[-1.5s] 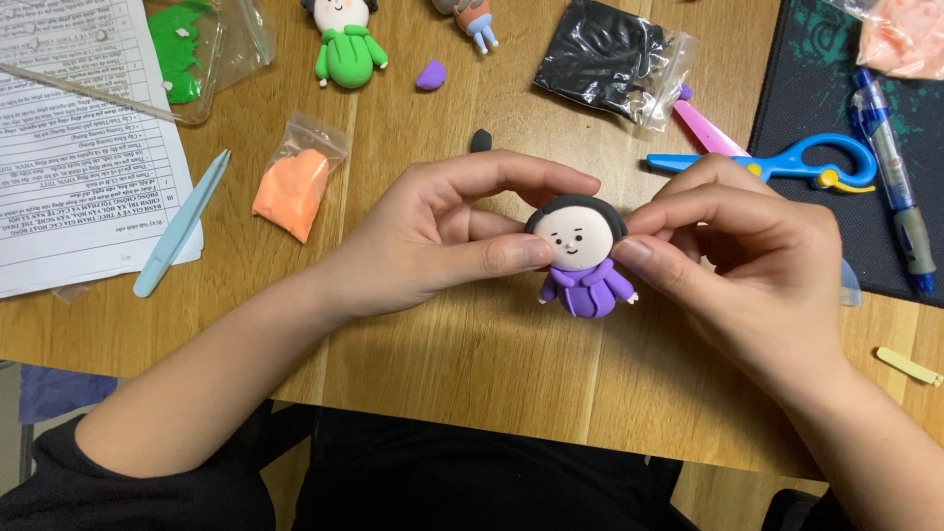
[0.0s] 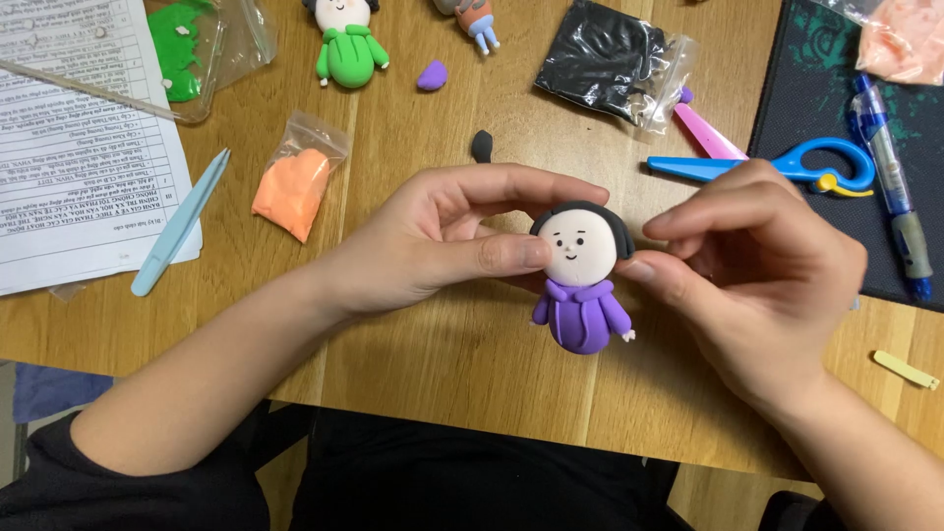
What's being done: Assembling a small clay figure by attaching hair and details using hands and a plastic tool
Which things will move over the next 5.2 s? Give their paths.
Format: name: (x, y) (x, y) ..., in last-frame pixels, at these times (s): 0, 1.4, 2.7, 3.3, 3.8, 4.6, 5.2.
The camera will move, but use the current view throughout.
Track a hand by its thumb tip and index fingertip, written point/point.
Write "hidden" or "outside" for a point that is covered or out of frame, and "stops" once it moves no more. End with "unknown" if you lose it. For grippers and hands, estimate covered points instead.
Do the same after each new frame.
purple clay figure with black hair: (581, 276) (588, 290) (579, 238) (579, 236) (577, 238) (560, 272) (568, 262)
left hand: (546, 257)/(595, 198) (548, 272)/(592, 215) (547, 237)/(573, 172) (549, 237)/(574, 178) (552, 239)/(578, 181) (527, 242)/(583, 176) (534, 246)/(578, 174)
right hand: (623, 253)/(663, 232) (636, 263)/(653, 240) (630, 240)/(625, 208) (627, 231)/(611, 216) (624, 226)/(607, 221) (651, 229)/(619, 228) (626, 291)/(623, 241)

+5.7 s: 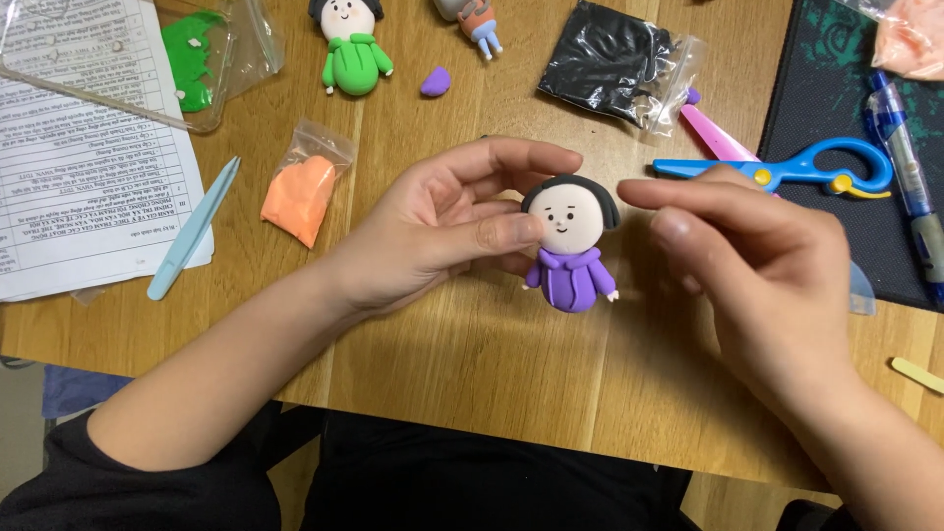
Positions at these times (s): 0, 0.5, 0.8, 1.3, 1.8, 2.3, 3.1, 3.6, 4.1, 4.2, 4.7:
purple clay figure with black hair: (569, 243) (565, 245) (568, 254) (565, 253) (566, 257) (593, 250) (598, 267) (598, 267) (585, 259) (579, 262) (582, 270)
left hand: (537, 234)/(570, 167) (544, 237)/(567, 173) (547, 246)/(571, 184) (547, 244)/(571, 187) (550, 254)/(575, 185) (544, 282)/(574, 257) (554, 296)/(584, 276) (559, 294)/(586, 273) (548, 303)/(585, 290) (540, 320)/(587, 314) (527, 324)/(591, 326)
right hand: (658, 220)/(632, 191) (646, 213)/(629, 262) (632, 226)/(622, 254) (661, 193)/(617, 239) (671, 182)/(596, 212) (739, 236)/(649, 219) (611, 323)/(616, 274) (611, 313)/(621, 268) (617, 310)/(633, 261) (619, 320)/(631, 278) (606, 334)/(632, 301)

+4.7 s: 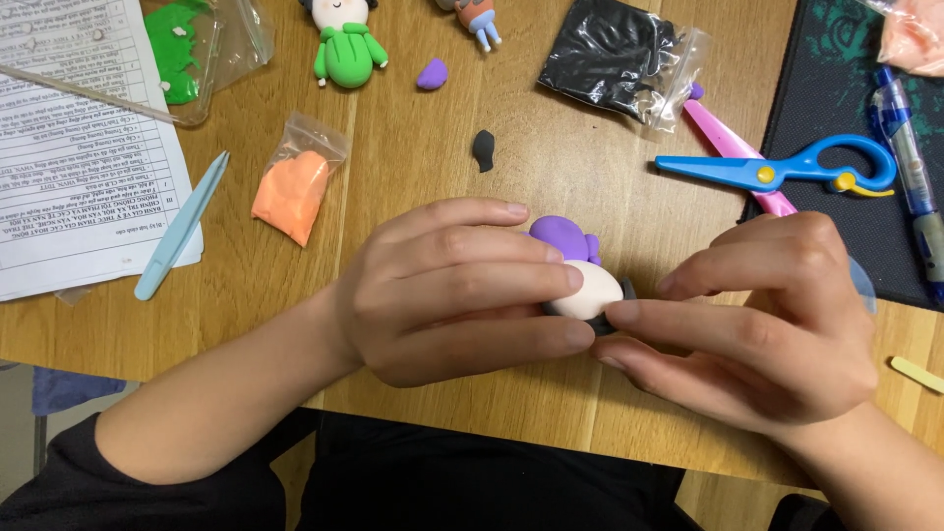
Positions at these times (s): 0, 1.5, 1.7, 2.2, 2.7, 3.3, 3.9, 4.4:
purple clay figure with black hair: (578, 273) (555, 208) (552, 230) (539, 220) stops
black clay lump: (484, 149) hidden hidden (476, 149) (474, 188) (560, 277) (512, 186) (481, 128)
left hand: (522, 330)/(587, 331) (533, 204)/(555, 153) (541, 221)/(553, 154) (477, 169)/(479, 121) (480, 201)/(477, 172) (565, 269)/(563, 252) (504, 168)/(504, 172) (476, 136)/(492, 106)
right hand: (601, 337)/(629, 303) (582, 279)/(598, 167) (610, 244)/(623, 148) (651, 185)/(656, 137) (623, 206)/(620, 174) (573, 279)/(569, 249) (826, 123)/(786, 167) (798, 147)/(789, 197)

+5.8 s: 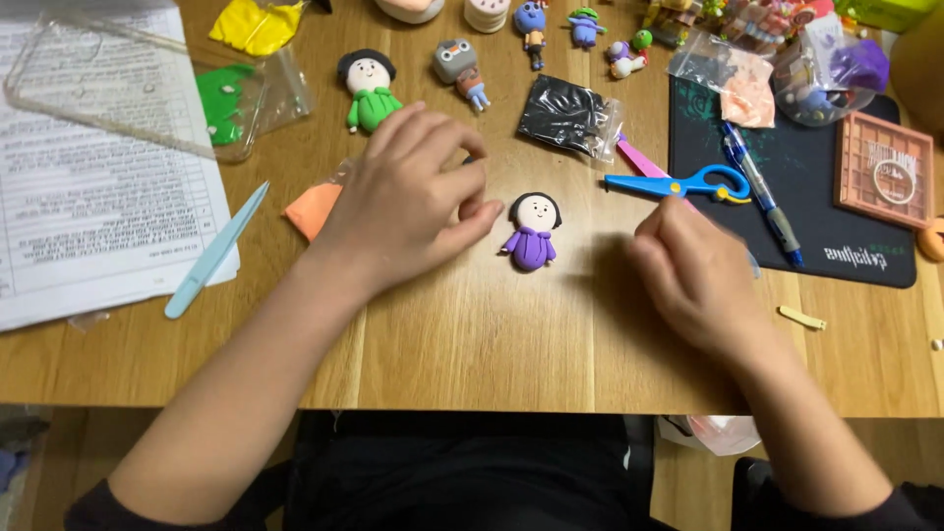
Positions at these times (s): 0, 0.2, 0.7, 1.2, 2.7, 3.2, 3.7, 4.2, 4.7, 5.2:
black clay lump: hidden hidden hidden (519, 165) hidden (487, 161) (482, 177) stops
clear plastic protractor piece: (752, 265) (752, 265) (752, 265) (752, 265) (752, 265) (737, 259) (675, 316) (662, 324) (662, 318) (739, 309)
left hand: (498, 210)/(465, 210) (497, 207)/(460, 209) (576, 280)/(572, 258) (598, 287)/(614, 285) (485, 164)/(482, 150) (474, 167)/(496, 139) (490, 195)/(472, 170) (498, 189)/(480, 152) (489, 142)/(471, 146) (495, 144)/(477, 154)
right hand: (639, 241)/(652, 254) (621, 288)/(623, 277) (637, 302)/(636, 307) (584, 303)/(581, 283) (642, 295)/(655, 287) (714, 271)/(745, 231) (657, 337)/(678, 280) (642, 344)/(658, 294) (640, 337)/(659, 291) (717, 328)/(756, 282)

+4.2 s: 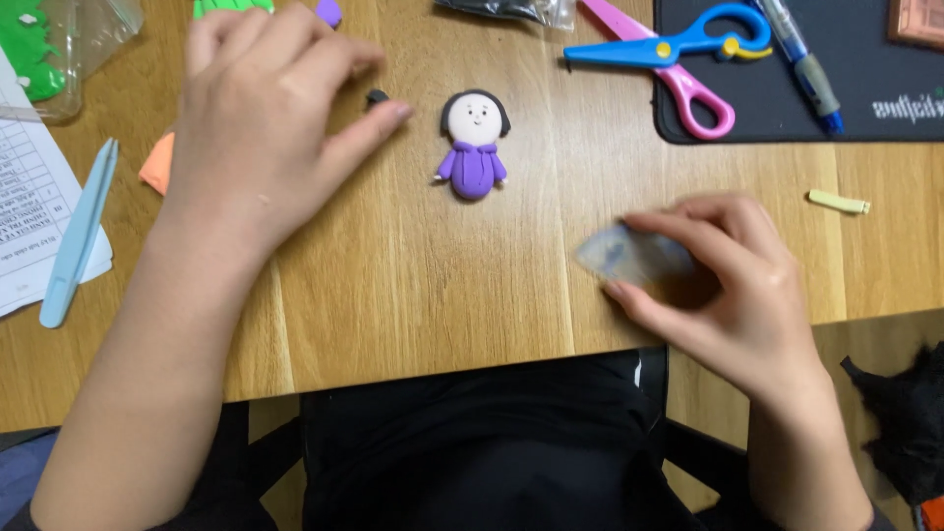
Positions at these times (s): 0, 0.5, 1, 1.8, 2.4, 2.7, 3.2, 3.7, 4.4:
clear plastic protractor piece: (634, 257) (635, 251) (737, 222) (616, 246) (659, 219) (733, 213) (668, 197) (674, 211) (693, 322)
left hand: (406, 110)/(368, 61) (363, 44)/(342, 55) (370, 45)/(354, 66) (373, 80)/(381, 70) (381, 83)/(385, 75) (405, 109)/(408, 78) (429, 152)/(432, 85) (430, 153)/(453, 91) (488, 212)/(485, 94)
right hand: (614, 283)/(630, 218) (611, 275)/(631, 213) (710, 249)/(761, 181) (601, 275)/(624, 209) (637, 247)/(678, 181) (702, 232)/(743, 181) (615, 250)/(600, 232) (661, 262)/(683, 186) (671, 346)/(706, 303)

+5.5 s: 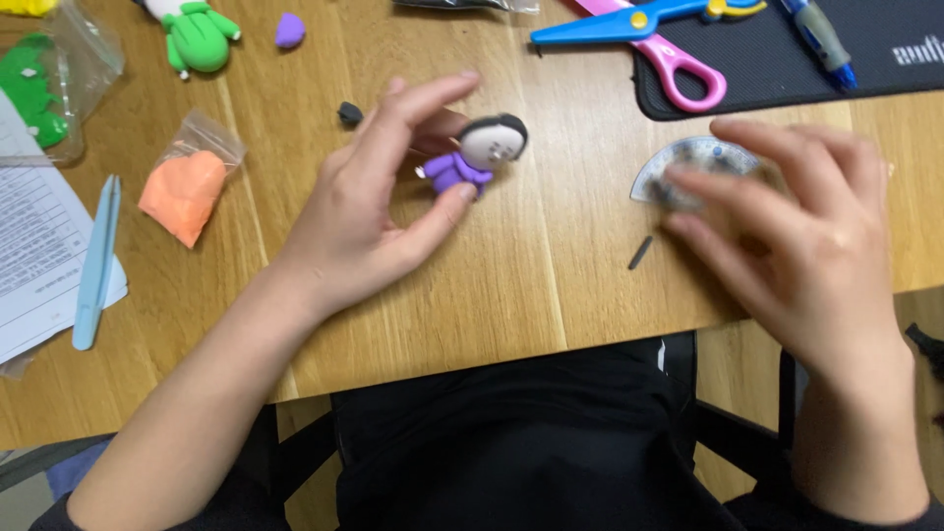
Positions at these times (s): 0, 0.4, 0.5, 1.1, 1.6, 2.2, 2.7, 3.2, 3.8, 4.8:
purple clay figure with black hair: (475, 156) (509, 205) (516, 214) (528, 231) (521, 219) (479, 169) stops
small black clay strip: (640, 252) (642, 262) (635, 265) (583, 214) (587, 198) (574, 230) hidden hidden hidden (629, 220)
clear plastic protractor piece: (693, 171) (696, 161) (696, 161) (696, 161) (696, 161) (696, 161) (696, 161) (696, 161) (696, 161) (726, 236)
left hand: (468, 190)/(472, 91) (494, 219)/(513, 160) (502, 224)/(519, 173) (510, 236)/(525, 187) (504, 234)/(521, 176) (478, 201)/(478, 113) (510, 228)/(530, 225) (379, 122)/(368, 121) (364, 116)/(360, 118) (330, 119)/(368, 98)
right hand: (669, 220)/(676, 177) (651, 251)/(645, 242) (652, 262)/(644, 246) (594, 202)/(574, 206) (601, 190)/(579, 200) (585, 230)/(598, 219) (533, 260)/(562, 206) (612, 221)/(628, 203) (637, 235)/(630, 212) (703, 263)/(728, 204)

